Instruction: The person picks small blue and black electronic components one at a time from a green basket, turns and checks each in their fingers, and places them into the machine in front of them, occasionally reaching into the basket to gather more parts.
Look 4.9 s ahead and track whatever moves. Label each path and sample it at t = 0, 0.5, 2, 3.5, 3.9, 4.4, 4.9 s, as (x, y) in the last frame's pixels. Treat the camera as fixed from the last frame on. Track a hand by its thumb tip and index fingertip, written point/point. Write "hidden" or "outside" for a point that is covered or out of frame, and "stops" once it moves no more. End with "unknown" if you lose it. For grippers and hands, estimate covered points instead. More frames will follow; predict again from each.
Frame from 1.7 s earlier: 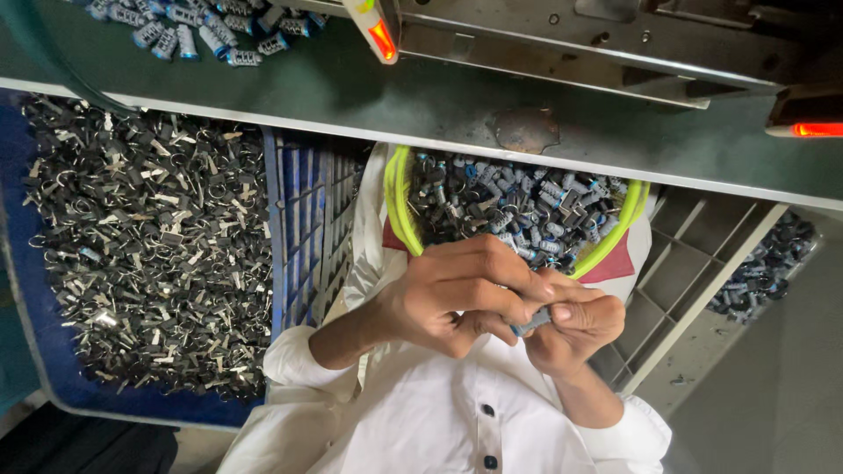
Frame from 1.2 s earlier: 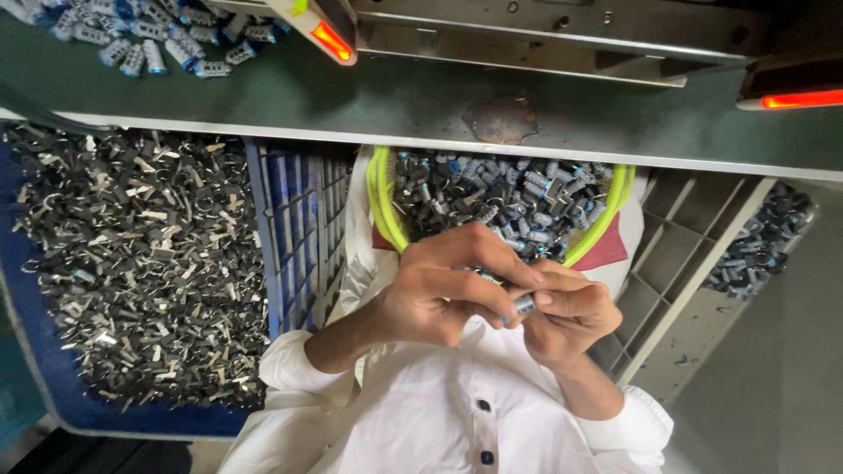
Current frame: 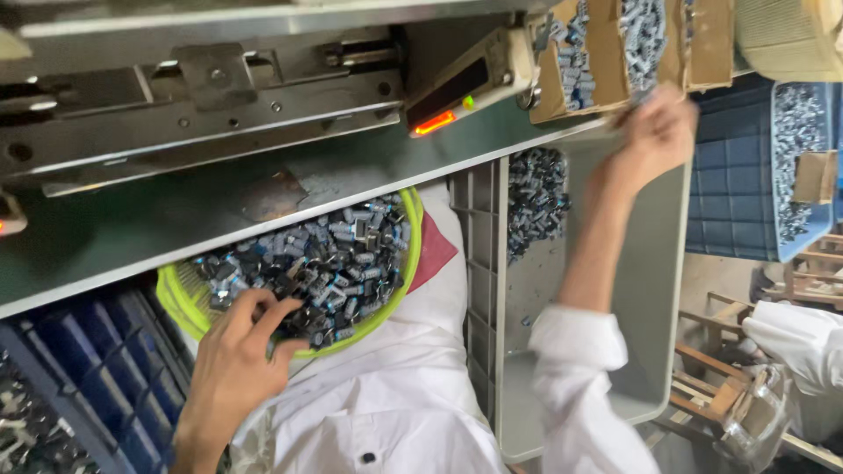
small blue-grey component: hidden hidden hidden (365, 206) (226, 45) (203, 77) (203, 77)
bunch of black parts with metal clips: hidden hidden (266, 320) (248, 330) hidden hidden hidden
left hand: (302, 343)/(295, 306) (290, 317)/(281, 313) (273, 319)/(271, 304) (260, 320)/(257, 289) (286, 300)/(272, 302) (270, 339)/(288, 307) (282, 294)/(274, 282)
right hand: (658, 75)/(657, 76) (358, 282)/(354, 279) (257, 33)/(249, 28) (378, 177)/(405, 177) (253, 11)/(271, 25) (320, 213)/(298, 212) (310, 280)/(293, 274)

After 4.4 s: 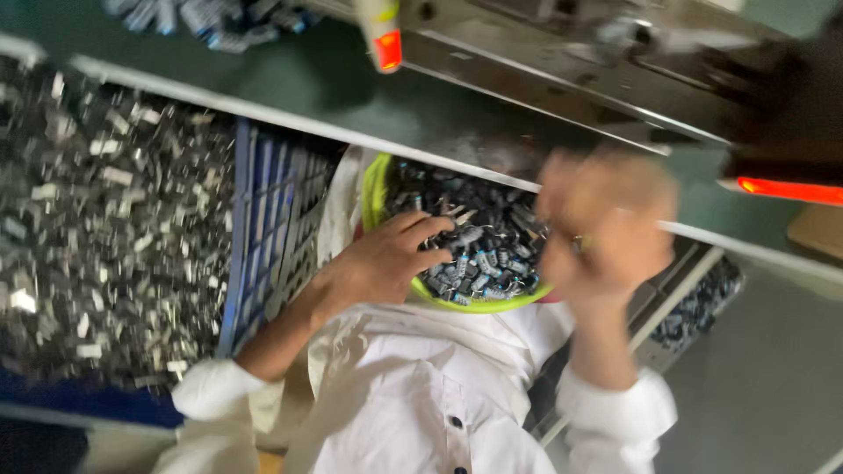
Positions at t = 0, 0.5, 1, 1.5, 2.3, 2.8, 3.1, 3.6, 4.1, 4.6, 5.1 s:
small blue-grey component: hidden (465, 243) (493, 245) (633, 181) (603, 29) (602, 37) (602, 37) hidden hidden hidden hidden
small blue-grey component: hidden hidden hidden hidden hidden hidden (477, 249) (563, 236) (635, 19) (606, 35) (606, 35)
bunch of black parts with metal clips: hidden hidden (455, 264) (395, 236) (424, 230) (429, 254) (440, 259) (431, 250) (421, 242) (428, 250) (428, 243)
left hand: (410, 274)/(442, 259) (449, 247)/(452, 233) (460, 262)/(456, 258) (382, 233)/(400, 226) (436, 235)/(438, 222) (453, 260)/(443, 250) (456, 266)/(450, 255) (431, 247)/(447, 220) (435, 243)/(427, 235) (436, 253)/(438, 247) (449, 255)/(457, 241)
right hand: (568, 210)/(560, 200) (472, 249)/(469, 237) (494, 244)/(519, 247) (609, 171)/(658, 183) (631, 51)/(628, 37) (483, 260)/(483, 224) (478, 254)/(490, 248) (561, 226)/(592, 242) (641, 13)/(656, 14) (468, 238)/(455, 213) (465, 249)/(491, 234)

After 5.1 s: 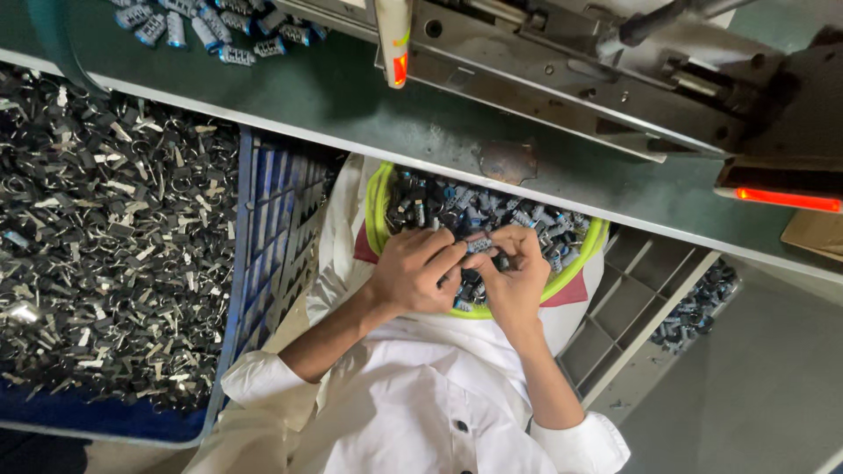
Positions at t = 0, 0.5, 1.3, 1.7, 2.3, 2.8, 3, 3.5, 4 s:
small blue-grey component: (478, 245) (604, 204) (612, 44) (612, 44) hidden hidden hidden hidden hidden
small blue-grey component: hidden hidden hidden hidden hidden (498, 255) (495, 262) (491, 265) (568, 252)
bunch of black parts with metal clips: (434, 249) (434, 241) (434, 232) (448, 241) (443, 240) (446, 244) (459, 254) (451, 260) (437, 264)
left hand: (454, 261)/(462, 247) (451, 246)/(450, 229) (429, 243)/(429, 208) (452, 248)/(453, 235) (455, 244)/(452, 218) (459, 264)/(450, 213) (473, 272)/(472, 234) (476, 265)/(471, 249) (467, 284)/(451, 251)
right hand: (469, 254)/(495, 240) (607, 194)/(647, 211) (459, 280)/(484, 242) (495, 255)/(490, 247) (450, 280)/(469, 244) (484, 261)/(496, 248) (482, 260)/(496, 253) (490, 266)/(509, 267) (548, 254)/(585, 235)

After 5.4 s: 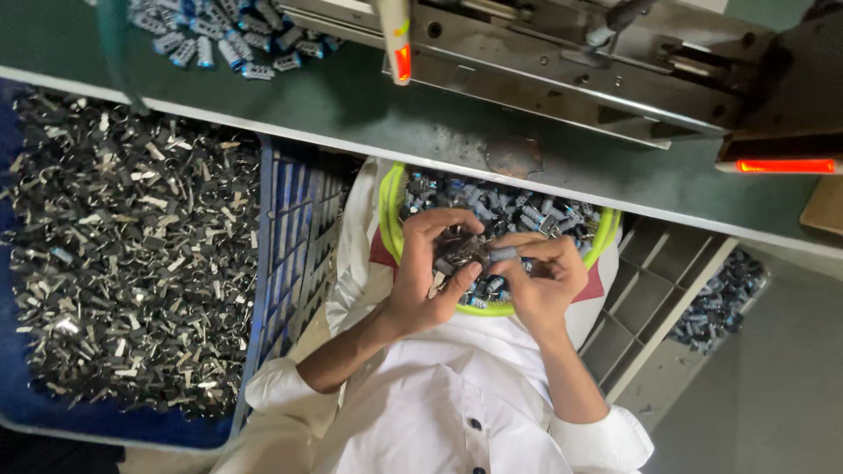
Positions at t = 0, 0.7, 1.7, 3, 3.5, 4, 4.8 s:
small blue-grey component: (502, 254) (615, 43) (583, 44) hidden hidden hidden hidden
small blue-grey component: hidden hidden hidden (638, 128) (636, 20) (601, 29) (595, 34)
bunch of black parts with metal clips: (458, 252) (461, 278) (444, 266) (453, 257) (436, 251) (430, 256) (439, 270)
left hand: (474, 266)/(452, 219) (454, 288)/(445, 260) (466, 301)/(448, 231) (457, 263)/(461, 248) (441, 261)/(438, 249) (439, 255)/(431, 253) (448, 264)/(456, 269)
right hand: (500, 254)/(528, 251) (630, 50)/(646, 29) (484, 258)/(500, 220) (640, 115)/(687, 121) (640, 16)/(654, 19) (612, 28)/(610, 23) (489, 252)/(513, 247)

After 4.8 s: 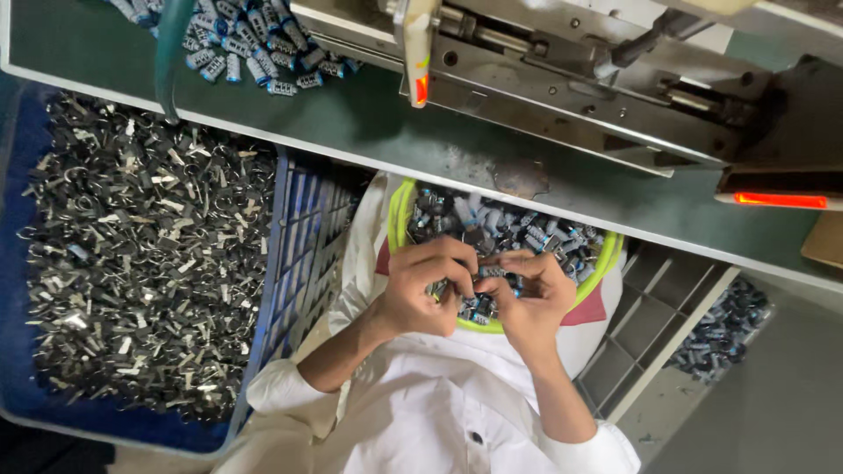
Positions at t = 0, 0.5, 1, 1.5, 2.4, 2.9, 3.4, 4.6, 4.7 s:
small blue-grey component: (490, 273) (619, 204) (627, 60) (622, 70) hidden hidden hidden hidden hidden
small blue-grey component: hidden hidden hidden hidden (621, 220) (620, 68) (613, 75) hidden hidden
small blue-grey component: hidden hidden hidden hidden hidden hidden hidden (604, 213) (632, 147)
bunch of black parts with metal clips: (445, 284) (439, 291) (433, 298) (420, 284) (435, 261) (430, 265) (419, 270) (437, 258) (442, 255)
left hand: (454, 279)/(462, 285) (454, 339)/(473, 308) (464, 304)/(455, 305) (450, 285)/(439, 290) (459, 261)/(453, 260) (463, 283)/(443, 265) (456, 278)/(438, 278) (467, 270)/(467, 255) (470, 281)/(463, 253)
right hand: (494, 269)/(518, 266) (604, 195)/(652, 203) (640, 60)/(647, 66) (485, 276)/(483, 257) (612, 223)/(661, 214) (635, 121)/(621, 107) (481, 275)/(494, 249) (603, 213)/(643, 217) (629, 152)/(670, 157)

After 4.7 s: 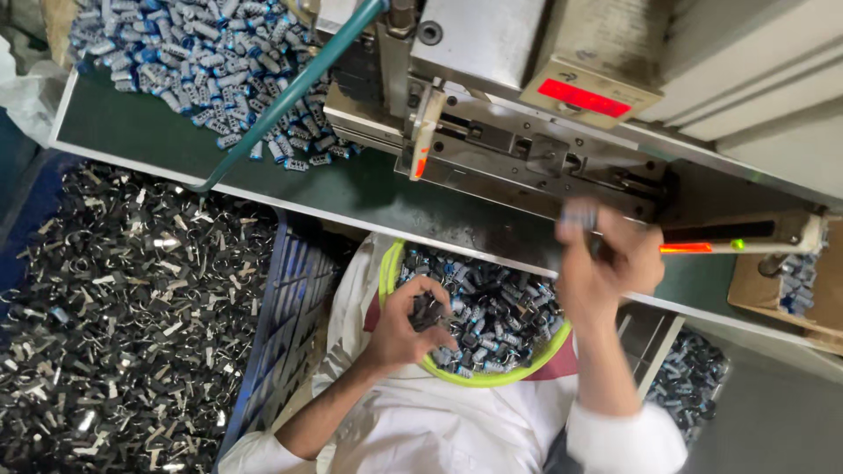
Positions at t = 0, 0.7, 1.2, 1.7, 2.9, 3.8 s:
small blue-grey component: (578, 216) (553, 161) (553, 161) hidden hidden hidden
small blue-grey component: hidden hidden (467, 300) (502, 290) (551, 165) hidden
bunch of black parts with metal clips: (427, 312) (408, 302) (440, 303) (435, 318) (432, 317) (427, 322)
left hand: (453, 336)/(446, 310) (426, 314)/(415, 301) (466, 305)/(466, 284) (451, 318)/(459, 304) (434, 305)/(427, 292) (454, 324)/(430, 304)
right hand: (576, 220)/(606, 223) (456, 316)/(463, 283) (481, 304)/(478, 297) (501, 290)/(520, 292) (460, 322)/(468, 305) (482, 304)/(509, 296)

